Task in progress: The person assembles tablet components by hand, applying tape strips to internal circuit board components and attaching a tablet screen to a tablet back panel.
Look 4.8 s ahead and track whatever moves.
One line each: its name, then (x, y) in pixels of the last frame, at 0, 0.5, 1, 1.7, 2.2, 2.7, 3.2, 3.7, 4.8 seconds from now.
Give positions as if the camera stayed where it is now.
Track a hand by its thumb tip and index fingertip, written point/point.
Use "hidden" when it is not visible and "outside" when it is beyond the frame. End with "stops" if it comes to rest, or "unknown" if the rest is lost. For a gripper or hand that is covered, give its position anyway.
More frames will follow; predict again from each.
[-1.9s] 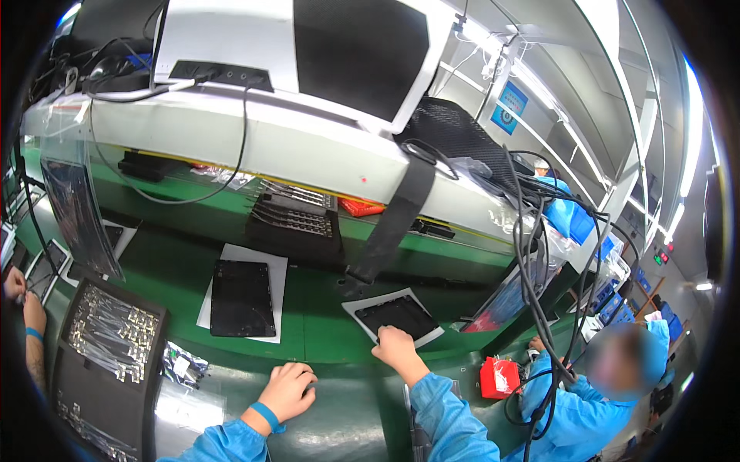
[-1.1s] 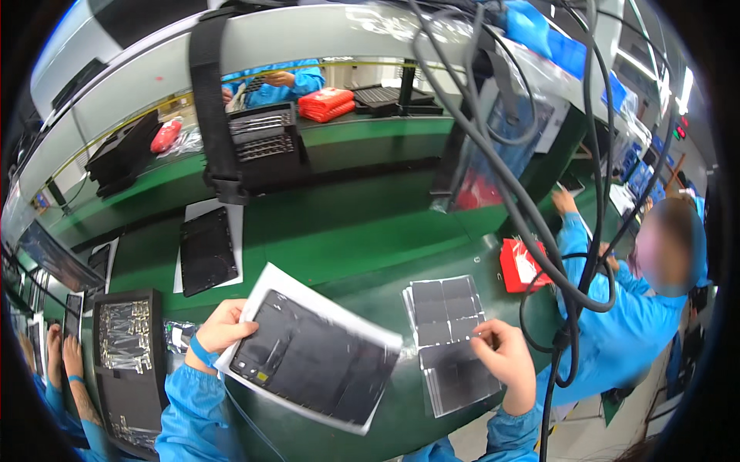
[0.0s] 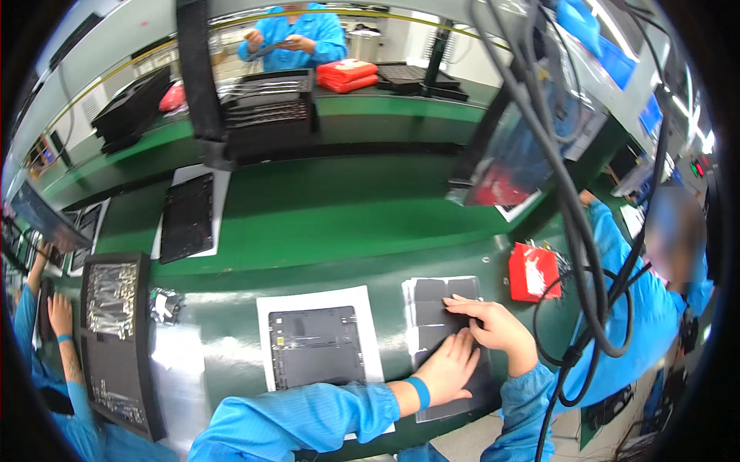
black tape strip: hidden hidden (353, 404) (323, 327) (331, 333) (331, 333) (330, 333) (332, 334) (336, 326)
left hand: (467, 393)/(472, 348) (491, 403)/(487, 399) (360, 416)/(347, 404) (319, 325)/(315, 318) (333, 332)/(329, 325) (331, 331)/(326, 327) (330, 331)/(326, 328) (323, 341)/(335, 336) (336, 340)/(349, 301)
right hand: (476, 325)/(453, 308) (477, 316)/(457, 306) (368, 411)/(370, 405) (363, 384)/(345, 358) (368, 387)/(349, 363) (366, 386)/(347, 361) (362, 385)/(347, 355) (360, 376)/(345, 349) (374, 337)/(380, 342)

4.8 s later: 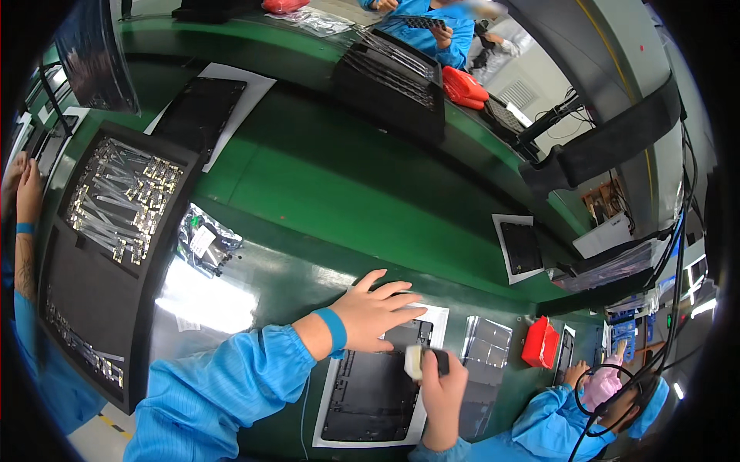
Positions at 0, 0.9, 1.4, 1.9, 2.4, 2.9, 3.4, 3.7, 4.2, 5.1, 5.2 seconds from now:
black tablet back panel on white sheet: (377, 379) (377, 379) (397, 371) (412, 204) (383, 179) stops
black tablet back panel on white sheet: (520, 247) (520, 247) (520, 247) (520, 247) (504, 235) (487, 261) (389, 343) (374, 385) (390, 377) stops
black tape strip: (404, 335) (404, 335) (425, 331) (430, 171) hidden hidden hidden hidden hidden hidden hidden
small black and cream pressing tool: (424, 363) (366, 339) hidden hidden hidden hidden hidden hidden hidden hidden hidden
left hand: (389, 345)/(420, 314) (382, 295)/(391, 290) (409, 311)/(395, 299) (388, 283)/(395, 276) (377, 293)/(378, 292) (404, 290)/(398, 288) (319, 299)/(335, 279) (358, 325)/(364, 315) (445, 394)/(469, 360) (458, 417)/(453, 410) (441, 424)/(430, 414)
right hand: (431, 355)/(429, 359) (364, 332)/(373, 332) (442, 369)/(446, 356) (436, 199)/(426, 204) (477, 254)/(480, 251) (443, 290)/(448, 282) (474, 385)/(479, 377) (485, 395)/(485, 391) (480, 357)/(474, 337) (492, 371)/(487, 359) (464, 400)/(462, 391)

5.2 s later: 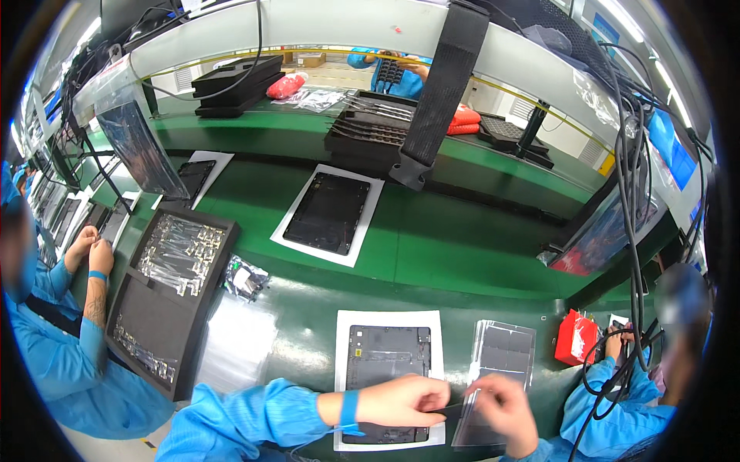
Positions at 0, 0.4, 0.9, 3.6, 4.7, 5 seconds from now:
black tape strip: (451, 405) (394, 405) (396, 340) (405, 351) stops
left hand: (444, 422)/(432, 412) (384, 403)/(387, 379) (390, 335)/(388, 323) (398, 346)/(400, 340) (397, 356)/(397, 350) (397, 355)/(400, 349)
right hand: (477, 401)/(473, 392) (404, 417)/(404, 420) (424, 390)/(411, 368) (427, 398)/(410, 375) (423, 396)/(413, 366) (424, 395)/(413, 367)

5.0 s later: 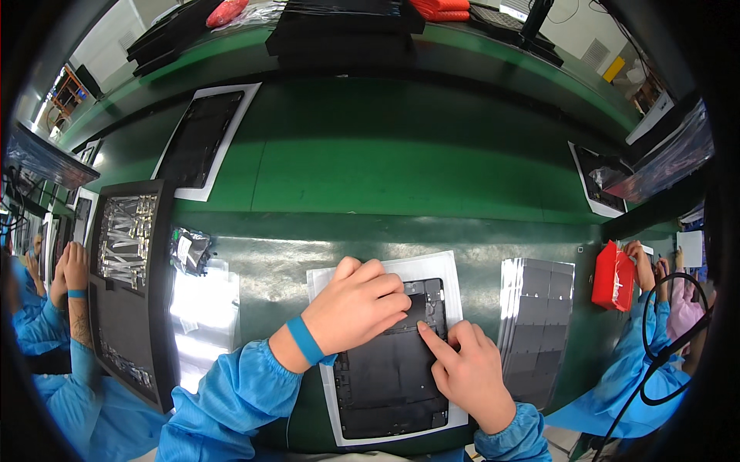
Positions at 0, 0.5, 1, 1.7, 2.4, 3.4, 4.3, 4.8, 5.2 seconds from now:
black tablet back panel on white sheet: (390, 360) (390, 360) (390, 360) (390, 360) (390, 360) (390, 360) (390, 360) (390, 344) (285, 143)
black tape strip: (408, 310) (408, 315) (398, 328) (386, 327) (404, 313) (413, 305) (413, 305) (435, 257) (337, 91)
small black and cream pressing tool: hidden hidden hidden hidden hidden (483, 349) (509, 345) hidden hidden
left hand: (398, 316)/(401, 309) (392, 324)/(396, 313) (377, 331)/(385, 320) (368, 328)/(374, 318) (385, 317)/(397, 307) (402, 318)/(415, 275) (396, 276)/(381, 265) (372, 238)/(354, 231) (346, 253)/(340, 247)
right hand: (438, 361)/(421, 329) (442, 370)/(417, 340) (447, 385)/(427, 355) (434, 385)/(424, 359) (423, 364)/(408, 323) (479, 342)/(479, 346) (507, 335)/(502, 319) (494, 314)/(508, 283) (392, 122)/(390, 128)

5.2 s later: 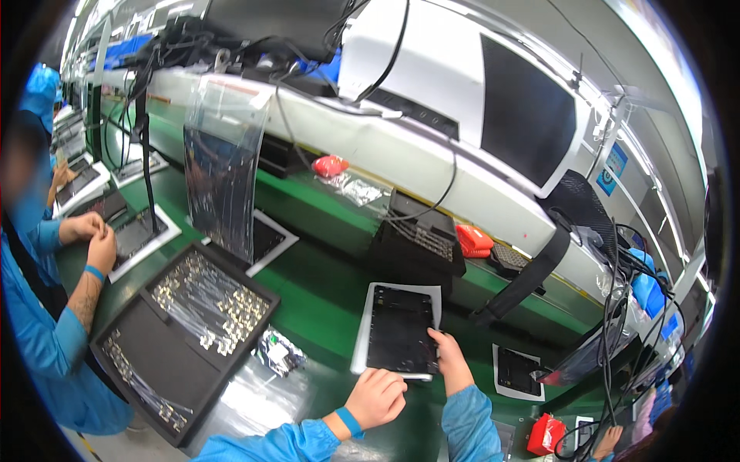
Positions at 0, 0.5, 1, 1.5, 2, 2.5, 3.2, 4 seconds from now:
black tablet back panel on white sheet: (519, 372) (523, 366) (517, 371) (508, 378) (447, 409) (397, 461) (404, 454) (404, 454)
left hand: (399, 393)/(403, 389) (384, 394)/(382, 394) (376, 395)/(374, 394) (396, 406)/(397, 402) (373, 390)/(380, 377) (383, 420)/(384, 418) outside outside
right hand: (428, 329)/(423, 331) (478, 372)/(490, 369) (472, 381)/(478, 376) (456, 390)/(461, 383) (413, 458)/(419, 447) outside (511, 452)/(508, 437) outside

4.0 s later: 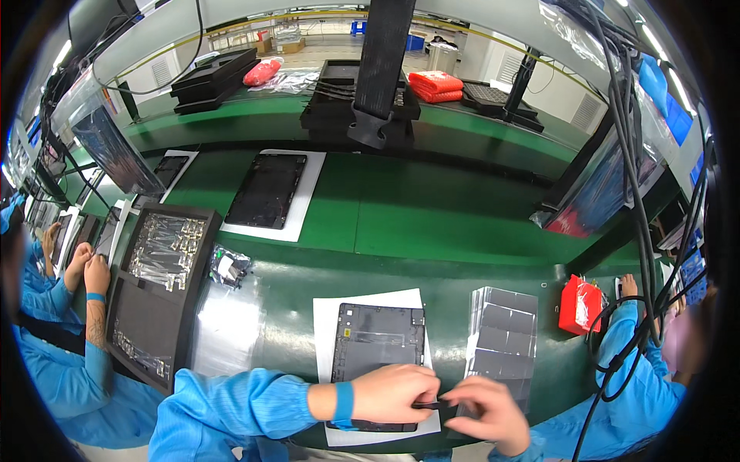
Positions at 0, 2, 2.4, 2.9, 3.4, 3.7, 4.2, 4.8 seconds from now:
black tape strip: (430, 405) (401, 331) (401, 331) stops
small black and cream pressing tool: hidden hidden hidden hidden hidden hidden (456, 368) (429, 331)
left hand: (429, 414)/(417, 401) (394, 334)/(395, 328) (394, 332)/(394, 327) (390, 334)/(392, 330) (382, 340)/(399, 335) (383, 333)/(403, 313) (391, 343)/(409, 303) (396, 329)/(412, 295)
right hand: (449, 420)/(448, 401) (415, 394)/(403, 361) (414, 395)/(402, 361) (415, 386)/(404, 355) (410, 386)/(403, 353) (409, 379)/(405, 339) (462, 362)/(465, 338) (421, 333)/(427, 333)

